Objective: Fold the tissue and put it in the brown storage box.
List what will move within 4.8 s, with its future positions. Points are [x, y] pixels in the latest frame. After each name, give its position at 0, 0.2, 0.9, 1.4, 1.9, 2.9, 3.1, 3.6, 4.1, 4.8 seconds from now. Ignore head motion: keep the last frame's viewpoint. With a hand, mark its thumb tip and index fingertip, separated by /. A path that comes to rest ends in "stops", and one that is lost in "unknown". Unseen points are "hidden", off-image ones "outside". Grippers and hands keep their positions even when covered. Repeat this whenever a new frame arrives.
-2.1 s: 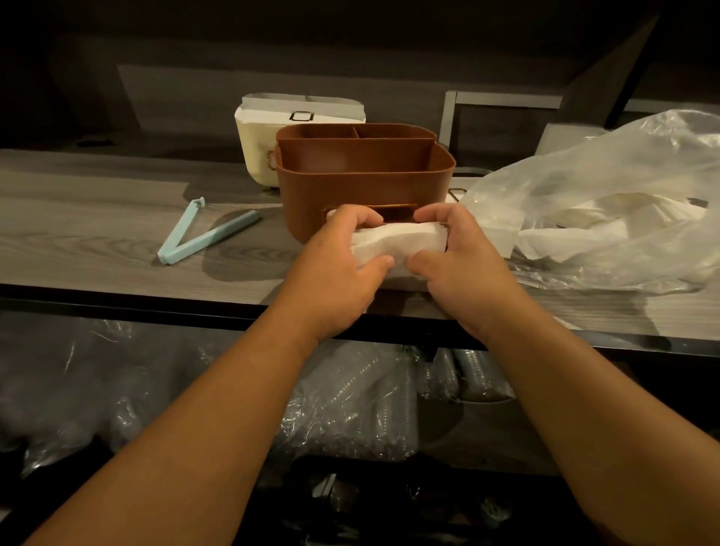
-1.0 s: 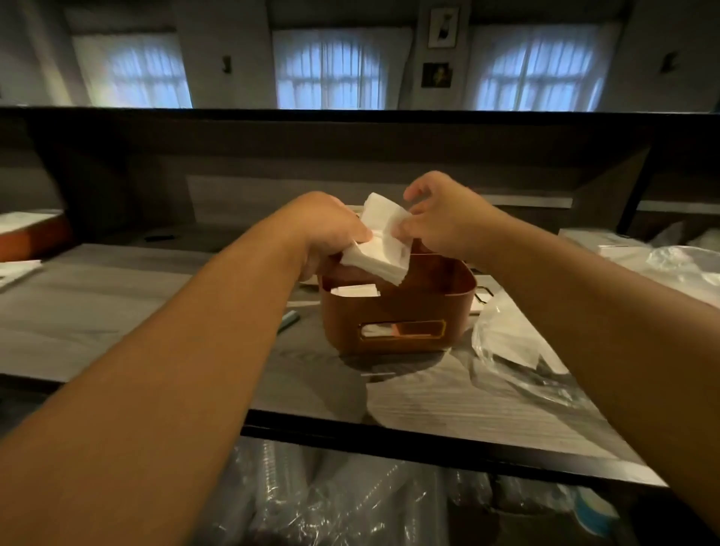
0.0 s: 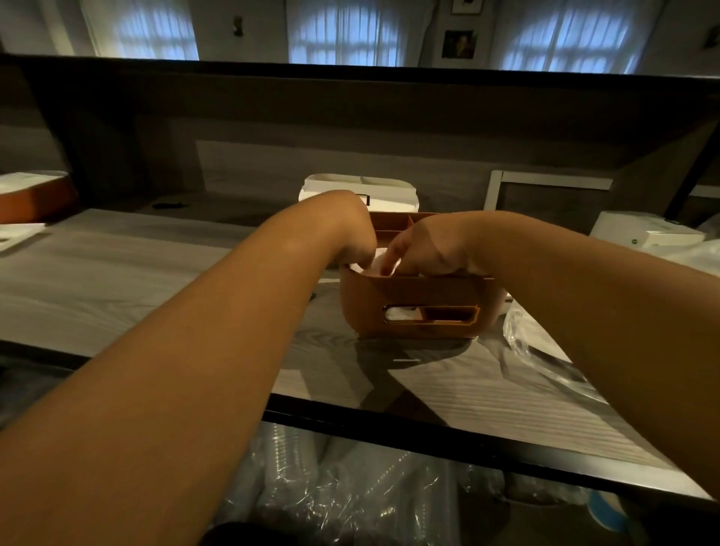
white tissue stack: hidden hidden hidden [589, 334] [606, 336] [632, 303] [629, 302] [624, 316] [630, 302] [604, 315]
left hand: [372, 258]/[369, 245] [361, 257]/[365, 245] [617, 277]/[625, 255] [574, 329]/[590, 299] [547, 320]/[571, 296] [575, 279]/[582, 264] [602, 285]/[604, 260] [606, 261]/[610, 279] [574, 309]/[582, 282] [597, 256]/[601, 282]
right hand: [395, 274]/[381, 269] [388, 275]/[369, 268] [603, 269]/[589, 271] [601, 325]/[583, 310] [602, 352]/[599, 301] [659, 290]/[668, 262] [641, 302]/[658, 272] [636, 300]/[649, 274] [681, 260]/[693, 257] [644, 297]/[655, 280]

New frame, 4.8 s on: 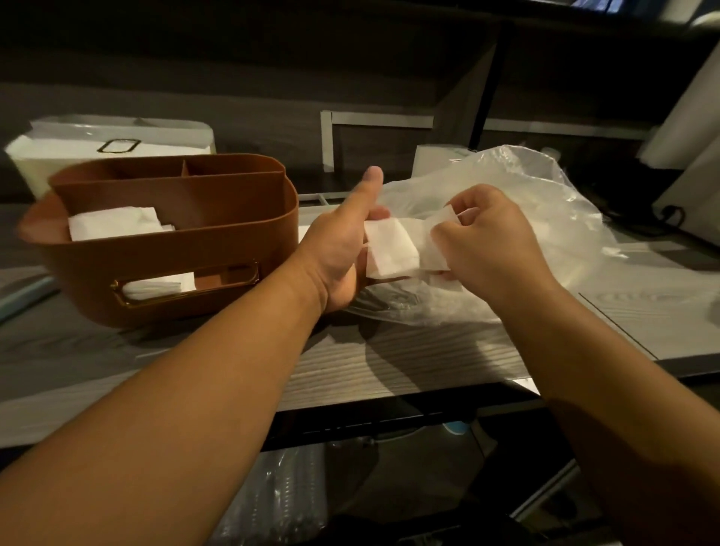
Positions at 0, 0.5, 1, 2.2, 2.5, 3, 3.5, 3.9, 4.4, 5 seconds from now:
white tissue stack: [405, 245] [408, 256] [406, 253] [283, 334] [259, 353] [251, 295] [255, 313] [259, 320] [245, 335] [246, 323]
left hand: [385, 181]/[398, 211] [386, 237]/[388, 200] [381, 231]/[385, 193] [240, 342]/[243, 306] [203, 284]/[230, 295] [220, 327]/[204, 234] [229, 331]/[218, 269] [240, 355]/[242, 308] [230, 348]/[218, 317] [220, 323]/[197, 291]
right hand: [437, 220]/[443, 201] [498, 253]/[442, 258] [469, 268]/[454, 263] [235, 271]/[228, 268] [206, 304]/[186, 281] [270, 325]/[253, 264] [258, 330]/[269, 249] [250, 342]/[264, 251] [245, 341]/[248, 303] [282, 298]/[275, 285]

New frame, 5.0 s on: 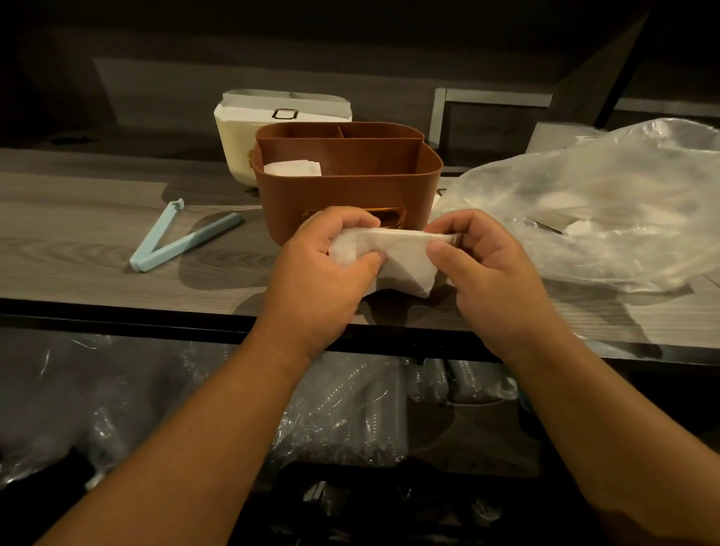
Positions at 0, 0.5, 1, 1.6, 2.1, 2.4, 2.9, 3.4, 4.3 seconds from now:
white tissue stack: [396, 257] [396, 254] [359, 169] [310, 180] [305, 163] [300, 163] stops
left hand: [384, 251]/[382, 219] [391, 254]/[384, 217] [354, 113]/[341, 111] [288, 142]/[287, 135] [287, 170]/[282, 175] [271, 167]/[260, 174] [423, 52]/[426, 58] [576, 223]/[587, 200] [564, 227]/[534, 176]
right hand: [431, 238]/[428, 227] [397, 268]/[412, 218] [362, 125]/[373, 81] [297, 161]/[280, 145] [301, 174]/[285, 174] [296, 174]/[281, 160] [426, 74]/[419, 74] [631, 209]/[599, 186] [562, 200]/[559, 188]

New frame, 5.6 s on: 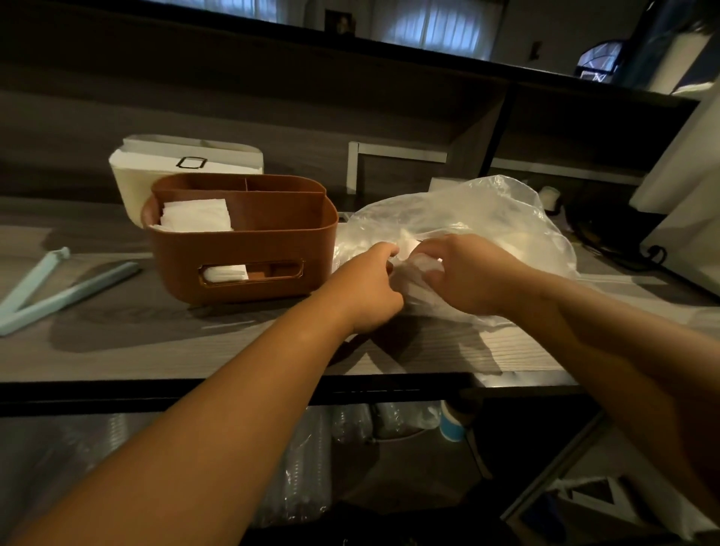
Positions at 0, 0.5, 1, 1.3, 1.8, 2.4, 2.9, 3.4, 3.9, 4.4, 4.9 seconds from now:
white tissue stack: [414, 259] [373, 252] [282, 303] [282, 310] [284, 309] [282, 284] [286, 310] [282, 311] [279, 314] [277, 319] [264, 313]
left hand: [397, 297]/[401, 243] [379, 273]/[352, 205] [274, 326]/[258, 265] [274, 327]/[247, 258] [272, 316]/[245, 260] [263, 282]/[243, 228] [265, 315]/[262, 267] [256, 318]/[251, 268] [250, 321]/[248, 268] [230, 311]/[235, 285] [197, 266]/[202, 272]
right hand: [419, 265]/[406, 259] [375, 247]/[359, 225] [316, 301]/[308, 267] [311, 301]/[310, 260] [289, 315]/[308, 250] [294, 296]/[306, 239] [297, 322]/[298, 262] [296, 321]/[310, 261] [293, 323]/[308, 255] [290, 315]/[284, 276] [297, 310]/[297, 269]

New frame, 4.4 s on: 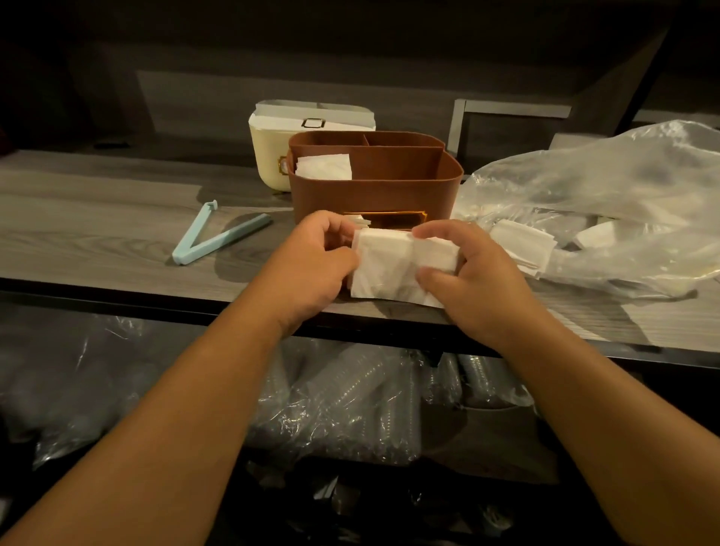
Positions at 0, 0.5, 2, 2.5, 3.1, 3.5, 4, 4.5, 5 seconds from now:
white tissue stack: [402, 267] [392, 259] [399, 264] [394, 256] [406, 199] [416, 134] [408, 185] [401, 226] [401, 222]
left hand: [358, 257]/[365, 232] [338, 211]/[344, 216] [376, 271]/[367, 201] [365, 265]/[371, 203] [383, 195]/[389, 146] [411, 130]/[403, 132] [408, 174]/[406, 173] [399, 186]/[393, 188] [423, 213]/[420, 214]
right hand: [414, 264]/[412, 225] [420, 260]/[423, 220] [404, 267]/[421, 200] [402, 264]/[411, 202] [425, 187]/[445, 136] [407, 117]/[405, 81] [403, 166]/[392, 139] [410, 169]/[397, 155] [503, 159]/[496, 147]

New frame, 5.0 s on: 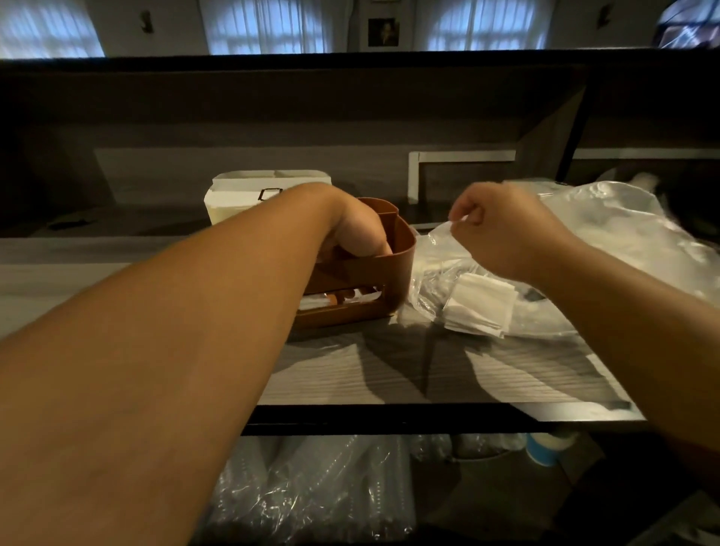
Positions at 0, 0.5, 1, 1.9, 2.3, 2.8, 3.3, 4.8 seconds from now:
white tissue stack: [480, 305] [496, 302] [488, 308] [399, 311] [360, 350] [358, 354] [404, 369] [379, 341]
left hand: [383, 287]/[383, 281] [482, 283]/[485, 267] [478, 317]/[457, 285] [382, 318]/[375, 286] [353, 359]/[342, 282] [353, 358]/[341, 299] [384, 359]/[385, 312] [363, 324]/[338, 266]
right hand: [455, 224]/[447, 213] [480, 304]/[476, 283] [487, 313]/[486, 300] [401, 299]/[414, 268] [364, 361]/[376, 293] [363, 362]/[375, 283] [456, 333]/[463, 314] [397, 333]/[401, 289]

